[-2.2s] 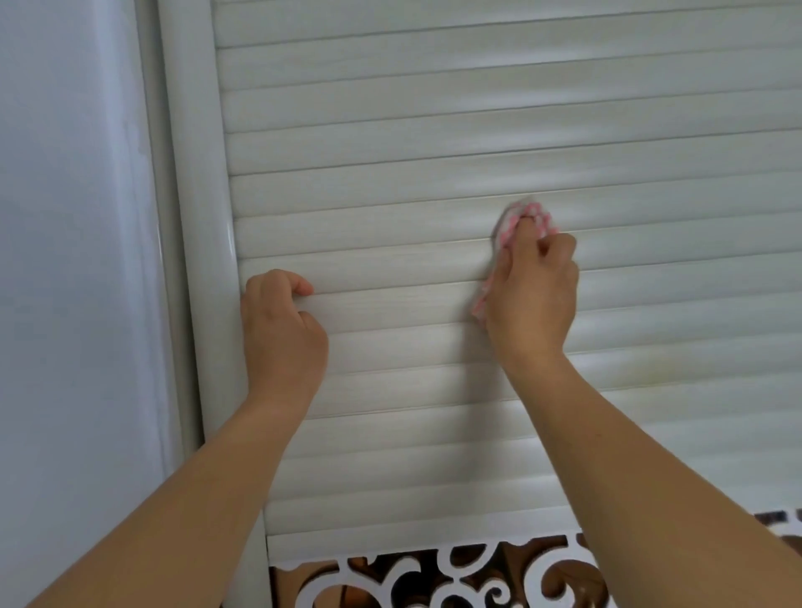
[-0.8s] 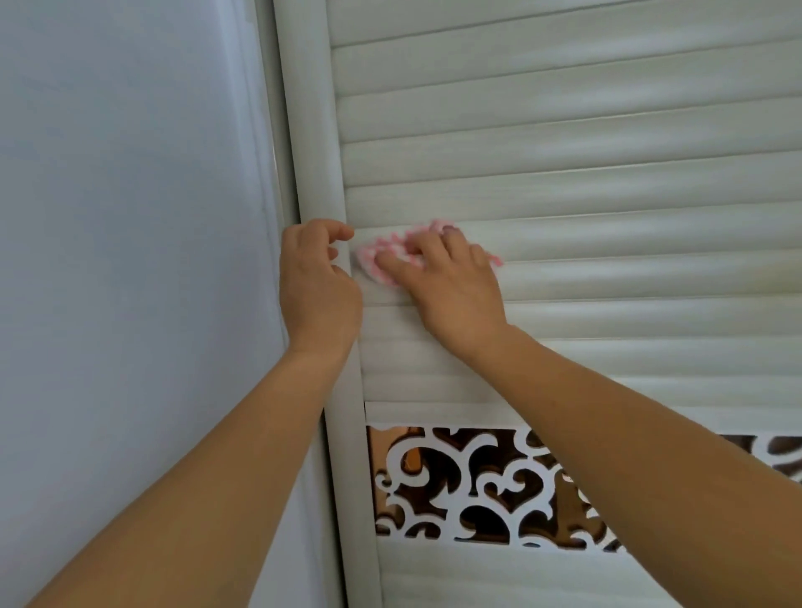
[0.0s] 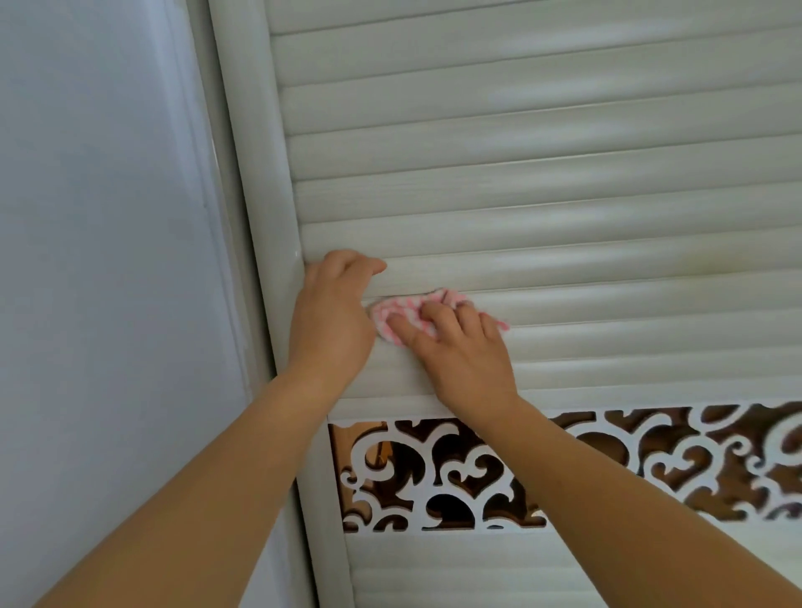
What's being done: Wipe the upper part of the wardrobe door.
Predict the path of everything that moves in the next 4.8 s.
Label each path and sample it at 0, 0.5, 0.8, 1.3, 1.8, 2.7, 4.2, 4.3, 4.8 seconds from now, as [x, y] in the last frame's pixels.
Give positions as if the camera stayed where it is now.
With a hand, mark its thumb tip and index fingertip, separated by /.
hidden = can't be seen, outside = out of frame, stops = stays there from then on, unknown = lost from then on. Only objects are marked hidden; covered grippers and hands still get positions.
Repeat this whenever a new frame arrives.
pink and white checked cloth: [420, 310] [476, 283] [561, 278] [569, 243] [593, 244] outside outside [797, 241] [754, 278]
left hand: [337, 308]/[373, 259] [386, 314]/[429, 277] [433, 314]/[477, 240] [464, 312]/[486, 236] [519, 294]/[522, 243] [565, 291]/[604, 200] [554, 300]/[585, 223] stops
right hand: [432, 353]/[402, 311] [466, 324]/[447, 290] [546, 324]/[541, 281] [546, 289]/[544, 250] [580, 283]/[566, 250] [797, 244]/[791, 232] outside outside [771, 245]/[765, 229]

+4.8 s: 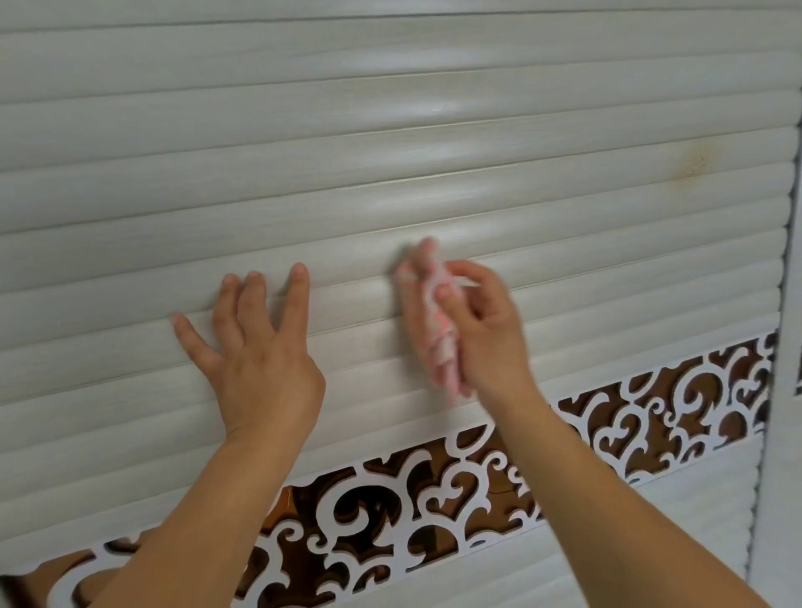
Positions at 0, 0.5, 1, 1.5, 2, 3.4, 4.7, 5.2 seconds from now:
pink and white checked cloth: [437, 313] [491, 294] [327, 337] [439, 305] [492, 298] [182, 361] [249, 383] [98, 431]
left hand: [272, 362]/[291, 269] [270, 361]/[290, 269] [265, 353]/[287, 271] [270, 362]/[290, 269] [270, 363]/[291, 269] [12, 440]/[62, 356] outside outside
right hand: [445, 281]/[437, 266] [503, 305]/[493, 290] [344, 348]/[336, 321] [455, 311]/[452, 310] [482, 300]/[481, 301] [182, 380]/[174, 360] [232, 429]/[245, 374] [97, 500]/[68, 428]

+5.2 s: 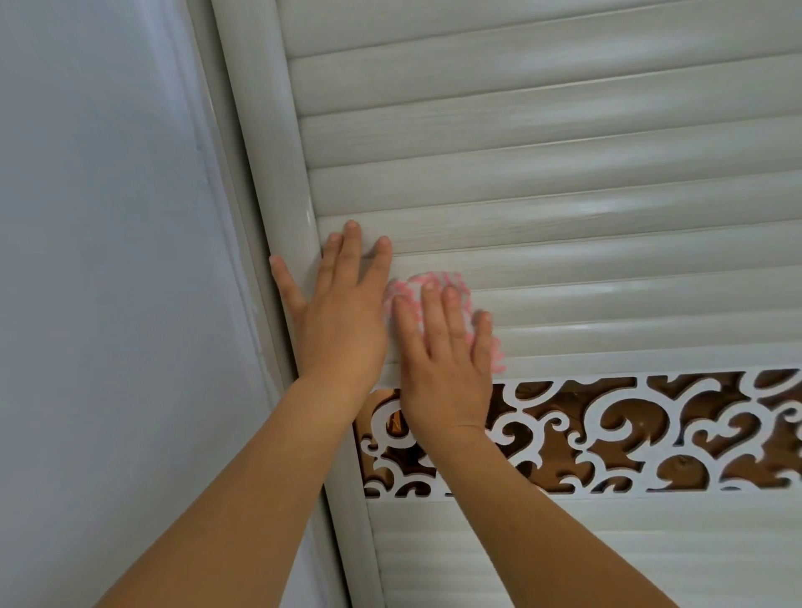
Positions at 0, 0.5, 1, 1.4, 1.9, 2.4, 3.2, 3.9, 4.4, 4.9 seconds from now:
pink and white checked cloth: [429, 296] [435, 339] [541, 324] [564, 300] [509, 299] [666, 292] [606, 334] [708, 330] [788, 283] [744, 284]
left hand: [360, 291]/[381, 219] [368, 312]/[378, 224] [376, 328]/[399, 227] [416, 320]/[465, 236] [418, 308]/[464, 234] [427, 333]/[458, 240] [517, 322]/[568, 232] [570, 315]/[601, 229] [623, 308]/[677, 221] [615, 331]/[650, 245]
right hand: [421, 353]/[414, 288] [441, 394]/[409, 344] [510, 372]/[531, 314] [557, 338]/[582, 279] [529, 362]/[523, 293] [674, 339]/[687, 271] [633, 396]/[625, 323] [712, 395]/[723, 320] [786, 323]/outside [762, 336]/[766, 274]

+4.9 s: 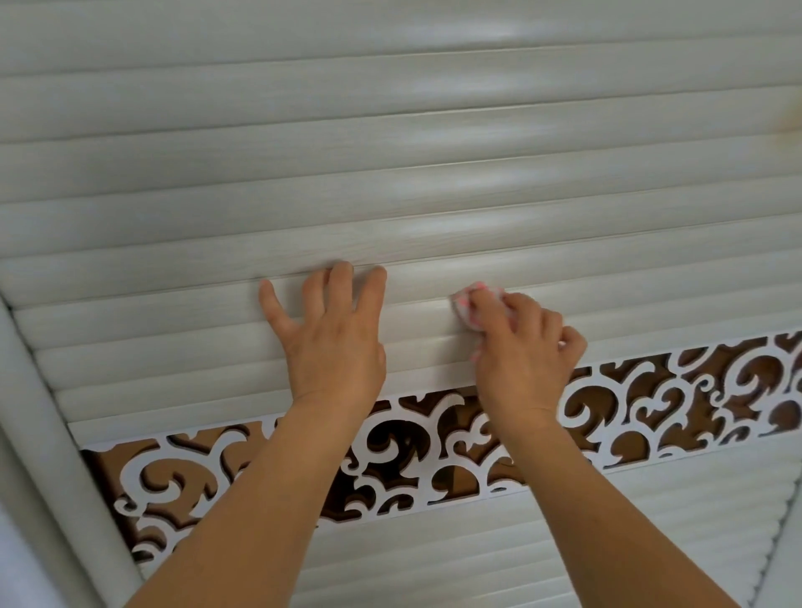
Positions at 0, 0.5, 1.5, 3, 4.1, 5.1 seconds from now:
pink and white checked cloth: [471, 306] [419, 319] [516, 281] [666, 225] [752, 196] [720, 156]
left hand: [360, 358]/[370, 277] [370, 348]/[369, 277] [369, 351]/[367, 277] [456, 300]/[483, 213] [598, 225]/[648, 135] [592, 231]/[642, 138]
right hand: [489, 352]/[483, 297] [422, 369]/[429, 313] [541, 245]/[547, 233] [685, 235]/[685, 209] [754, 214]/[772, 169] [726, 184]/[734, 145]

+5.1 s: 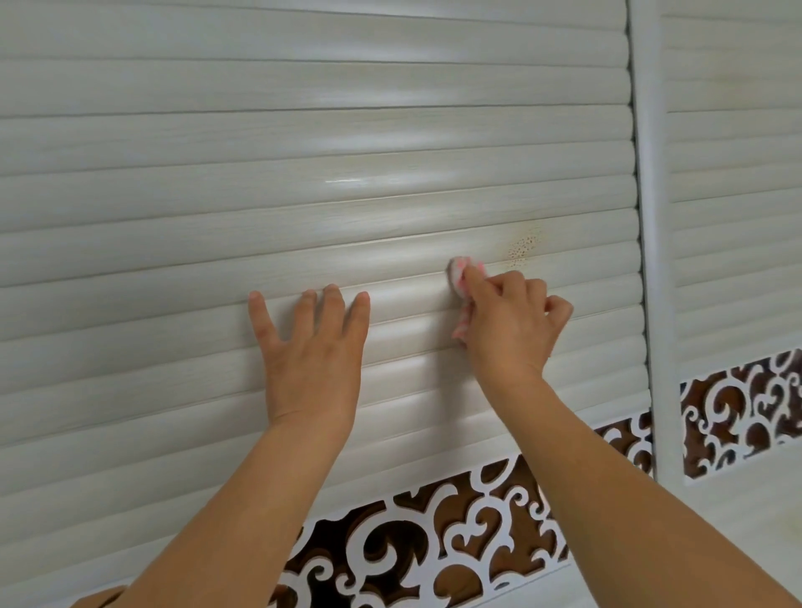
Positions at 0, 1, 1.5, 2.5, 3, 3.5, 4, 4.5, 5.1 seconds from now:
pink and white checked cloth: [464, 281] [568, 263] [491, 274] [469, 256] [584, 212] [498, 225] [450, 237] [472, 220] [543, 175]
left hand: [349, 360]/[361, 279] [438, 350]/[431, 255] [437, 350]/[429, 258] [438, 348]/[431, 258] [441, 348]/[431, 258] [439, 348]/[431, 258] [438, 349]/[428, 258] [438, 348]/[426, 261] [435, 348]/[408, 267]
right hand: [473, 305]/[472, 271] [579, 284]/[569, 258] [515, 305]/[501, 275] [485, 254]/[470, 237] [612, 216]/[591, 206] [516, 219]/[494, 221] [464, 221]/[457, 219] [482, 224]/[489, 214] [564, 153]/[570, 183]

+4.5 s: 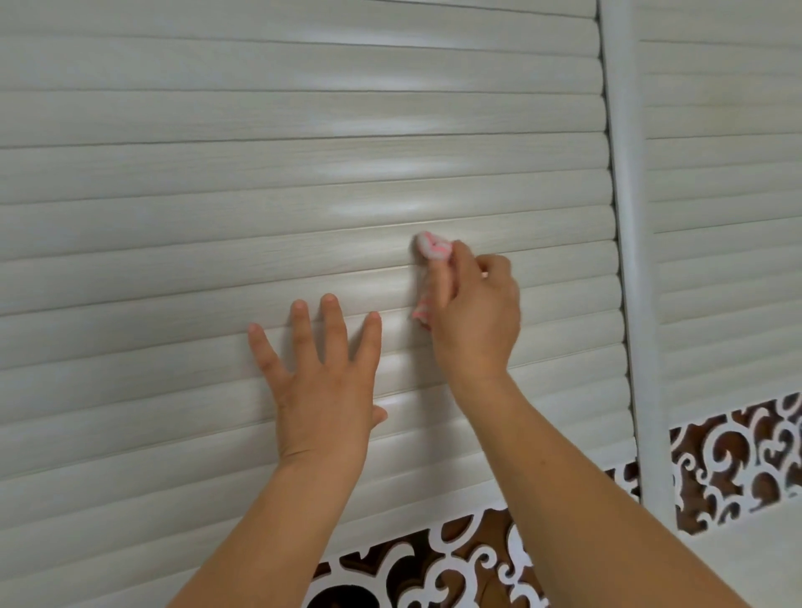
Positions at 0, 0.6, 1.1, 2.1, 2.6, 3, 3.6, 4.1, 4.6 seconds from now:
pink and white checked cloth: [431, 255] [507, 207] [574, 259] [579, 335] [434, 404] [494, 392] [564, 416] [374, 491] [474, 465]
left hand: [392, 393]/[376, 299] [389, 393]/[357, 306] [389, 391]/[357, 306] [392, 421]/[355, 335] [385, 424]/[364, 345] [391, 439]/[360, 354] [391, 443]/[363, 356] [355, 461]/[354, 388] [352, 484]/[345, 402]
right hand: [439, 259]/[451, 247] [528, 184]/[536, 216] [582, 273]/[596, 261] [589, 348]/[594, 320] [424, 440]/[451, 387] [502, 430]/[512, 370] [564, 430]/[572, 412] [376, 509]/[386, 463] [496, 475]/[483, 443]

